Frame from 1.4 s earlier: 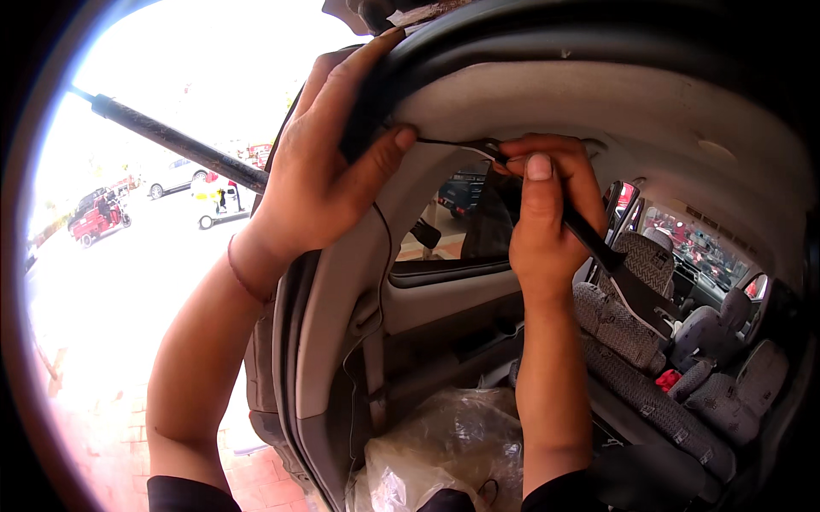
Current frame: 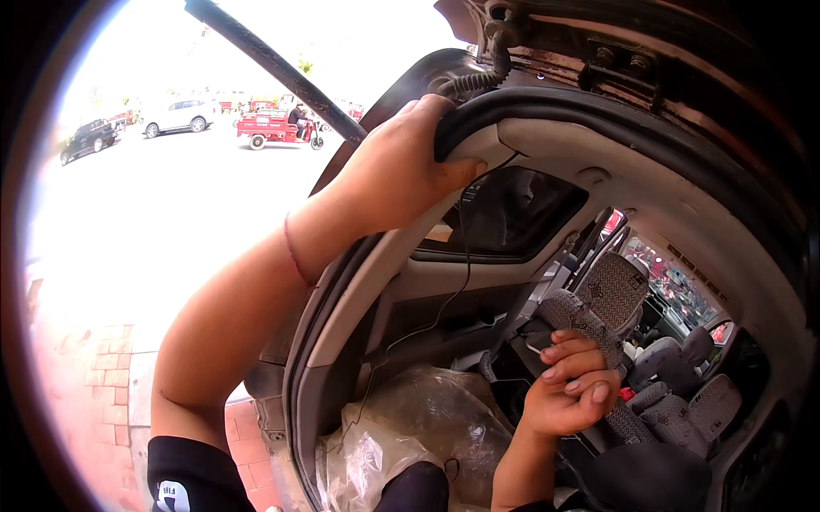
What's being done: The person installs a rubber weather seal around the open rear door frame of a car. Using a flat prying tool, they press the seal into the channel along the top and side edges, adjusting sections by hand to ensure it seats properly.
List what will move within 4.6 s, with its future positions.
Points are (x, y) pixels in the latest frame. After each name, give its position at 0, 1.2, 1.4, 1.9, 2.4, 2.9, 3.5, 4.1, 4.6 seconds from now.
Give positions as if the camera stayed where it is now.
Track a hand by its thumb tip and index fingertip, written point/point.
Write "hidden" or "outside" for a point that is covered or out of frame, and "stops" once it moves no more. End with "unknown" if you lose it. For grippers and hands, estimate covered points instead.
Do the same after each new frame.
metal pry tool with black grip: (577, 374) outside (250, 484) outside outside outside (552, 430) (497, 286) (576, 192)
black rubber weather seal: (451, 128) (337, 210) (337, 210) (337, 210) (337, 210) (554, 101) (575, 113) (467, 126) (466, 120)
left hand: (478, 158)/(452, 115) (288, 342)/(337, 317) (262, 375)/(312, 414) (187, 450)/(211, 453) (273, 397)/(299, 379) (570, 135)/(592, 85) (560, 128)/(593, 102) (570, 103)/(583, 90) (572, 91)/(589, 89)
right hand: (603, 388)/(573, 384) (345, 491)/(332, 506) (252, 473)/(229, 475) outside outside outside (501, 422)/(522, 423) (514, 217)/(491, 253) (550, 174)/(574, 191)

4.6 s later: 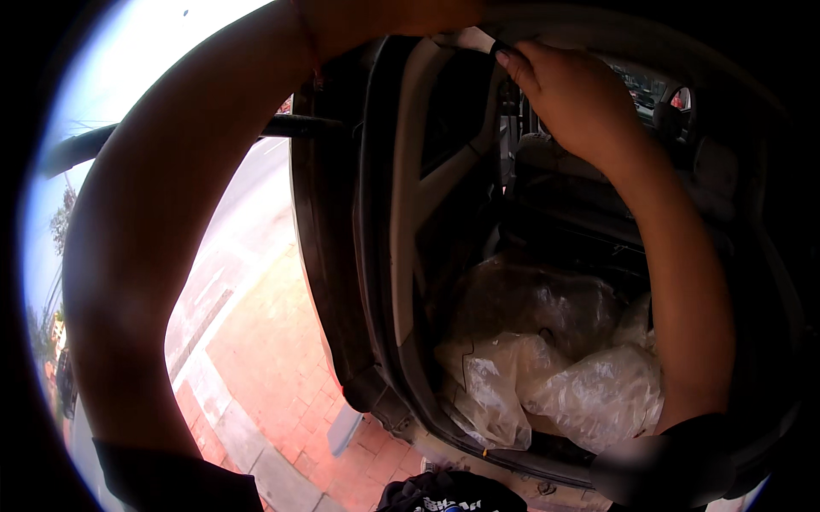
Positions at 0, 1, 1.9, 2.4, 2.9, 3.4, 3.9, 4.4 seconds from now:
metal pry tool with black grip: (519, 61) (504, 47) (489, 54) (484, 97) (484, 85) (494, 86) (569, 109) (543, 87)
black rubber weather seal: (388, 58) (395, 49) (401, 34) (399, 42) (403, 42) (399, 46) (381, 40) (372, 43)
left hand: outside outside (411, 83)/(411, 57) (399, 81)/(406, 59) (389, 84)/(405, 61) (395, 89)/(408, 66) (376, 84)/(394, 60) (370, 85)/(386, 61)
right hand: (491, 59)/(512, 61) (490, 67)/(518, 61) (492, 70)/(510, 53) (448, 114)/(458, 82) (460, 86)/(457, 61) (451, 77)/(453, 70) (590, 84)/(563, 88) (535, 74)/(525, 68)

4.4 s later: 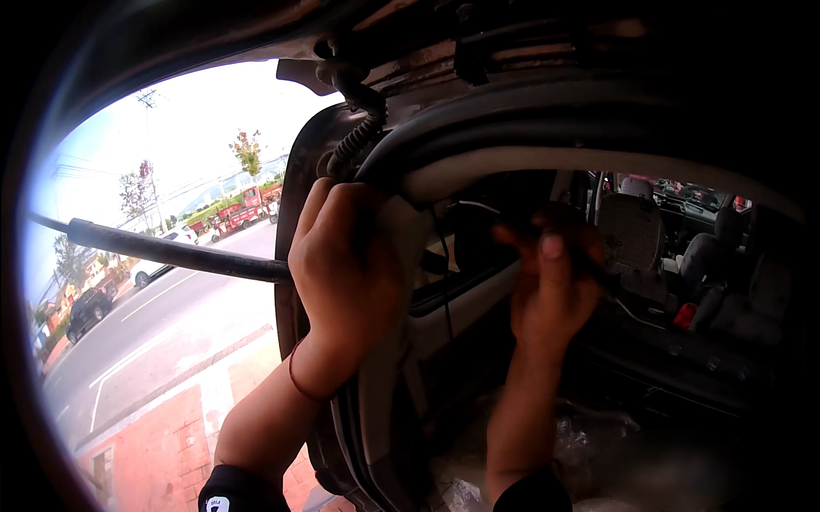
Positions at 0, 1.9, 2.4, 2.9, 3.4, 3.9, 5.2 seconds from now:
metal pry tool with black grip: (564, 256) (528, 225) (510, 228) (438, 158) (546, 199) (509, 213) (456, 311)
thin black wire: (447, 307) hidden hidden (421, 333) (453, 332) (462, 388) hidden
black rubber weather seal: (378, 173) (399, 180) (404, 178) (401, 181) (415, 165) (451, 145) (389, 196)
left hand: (357, 236)/(375, 209) (383, 244)/(396, 214) (397, 236)/(404, 211) (410, 248)/(406, 197) (418, 226)/(393, 162) (421, 200)/(408, 148) (389, 187)/(396, 168)
right hand: (553, 240)/(548, 223) (549, 193)/(522, 194) (463, 248)/(470, 249) (396, 187)/(421, 200) (496, 201)/(504, 189) (475, 225)/(508, 219) (427, 271)/(450, 296)

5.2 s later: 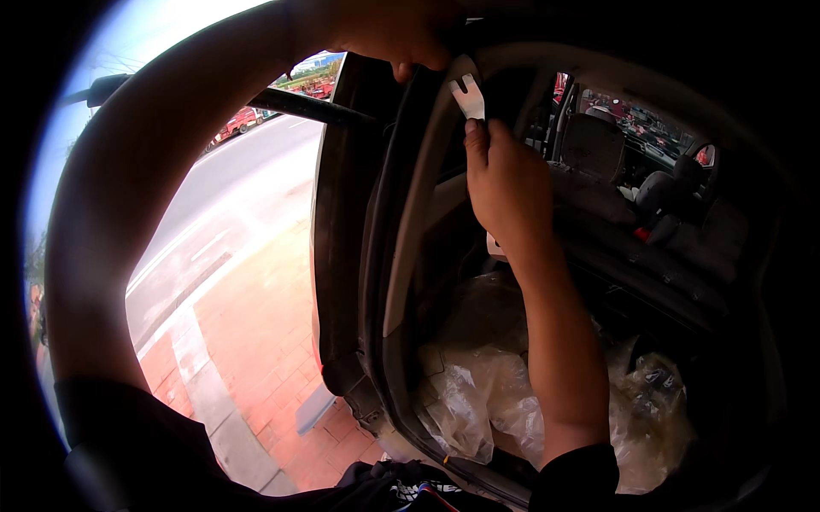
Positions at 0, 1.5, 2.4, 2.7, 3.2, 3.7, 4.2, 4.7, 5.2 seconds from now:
metal pry tool with black grip: (483, 160) (465, 148) (522, 135) (502, 136) (515, 141) (523, 150) (521, 130) (503, 88) (516, 93)
thin black wire: hidden (444, 261) hidden hidden (461, 200) (454, 205) (464, 188) hidden hidden
black rubber weather seal: (429, 70) (462, 43) (458, 42) (463, 39) (473, 37) (464, 36) stops
left hand: (436, 62)/(434, 52) (453, 63)/(450, 30) (444, 63)/(444, 37) (448, 68)/(449, 36) (457, 67)/(446, 35) (448, 68)/(440, 29) (447, 57)/(446, 30) (427, 57)/(441, 34) (448, 64)/(443, 32)
right hand: (464, 125)/(475, 151) (475, 86)/(473, 102) (497, 93)/(513, 97) (479, 92)/(496, 94) (478, 85)/(475, 99) (479, 82)/(472, 103) (487, 96)/(482, 101) (477, 58)/(493, 60) (487, 65)/(506, 78)

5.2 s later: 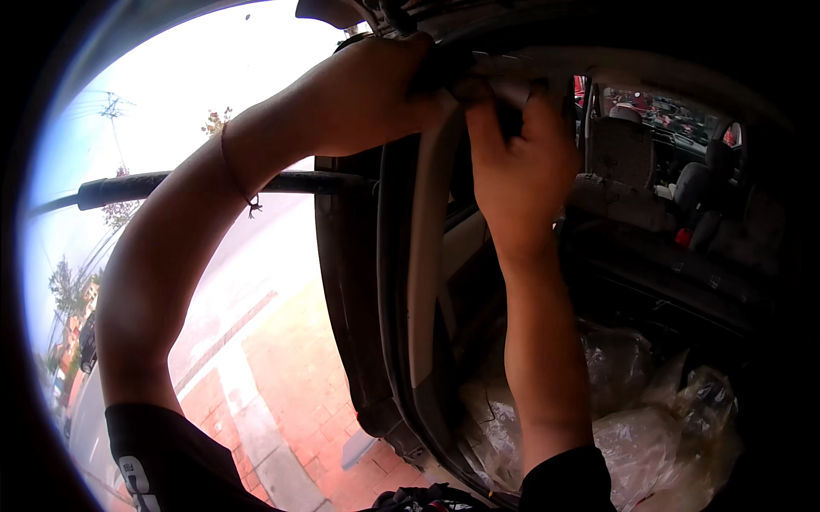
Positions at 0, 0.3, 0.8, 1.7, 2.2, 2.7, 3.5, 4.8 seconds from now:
metal pry tool with black grip: (510, 120) (516, 118) (553, 165) (578, 181) (561, 149) (599, 204) (474, 114) (525, 104)
black rubber weather seal: (433, 68) (454, 56) (419, 54) (451, 60) (447, 54) (448, 66) (417, 80) (492, 60)
left hand: (428, 102)/(416, 64) (436, 98)/(429, 46) (413, 85)/(427, 46) (437, 87)/(438, 54) (432, 84)/(429, 59) (451, 89)/(457, 31) (422, 96)/(418, 45) (448, 82)/(435, 60)
right hand: (469, 94)/(495, 105) (465, 93)/(486, 91) (531, 119)/(514, 132) (596, 123)/(581, 133) (638, 198)/(625, 169) (659, 220)/(652, 186) (438, 105)/(473, 89) (489, 87)/(502, 96)

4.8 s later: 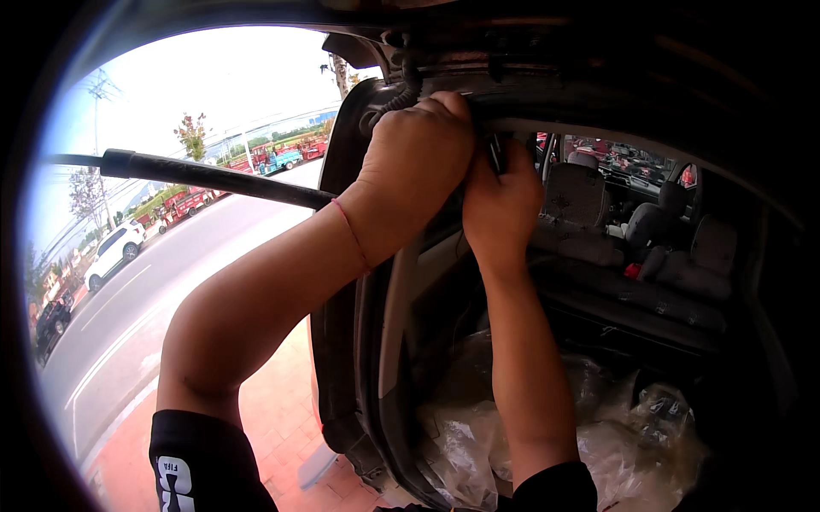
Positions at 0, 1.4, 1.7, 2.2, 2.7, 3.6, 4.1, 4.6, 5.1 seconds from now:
metal pry tool with black grip: (497, 156) outside outside outside outside (469, 510) (501, 477) (451, 138) (442, 143)
black rubber weather seal: (471, 113) (384, 343) (384, 343) (362, 97) (382, 123) (464, 122) (447, 116) (480, 123) (474, 113)
left hand: (440, 133)/(433, 114) (387, 447)/(397, 434) (340, 383)/(350, 362) (378, 173)/(377, 141) (384, 167)/(370, 152) (454, 127)/(428, 120) (468, 139)/(424, 130) (461, 161)/(434, 143) (456, 142)/(442, 136)
right hand: (472, 142)/(480, 148) outside outside outside outside (459, 508)/(455, 509) (490, 479)/(487, 474) (474, 137)/(449, 120) (460, 131)/(452, 129)

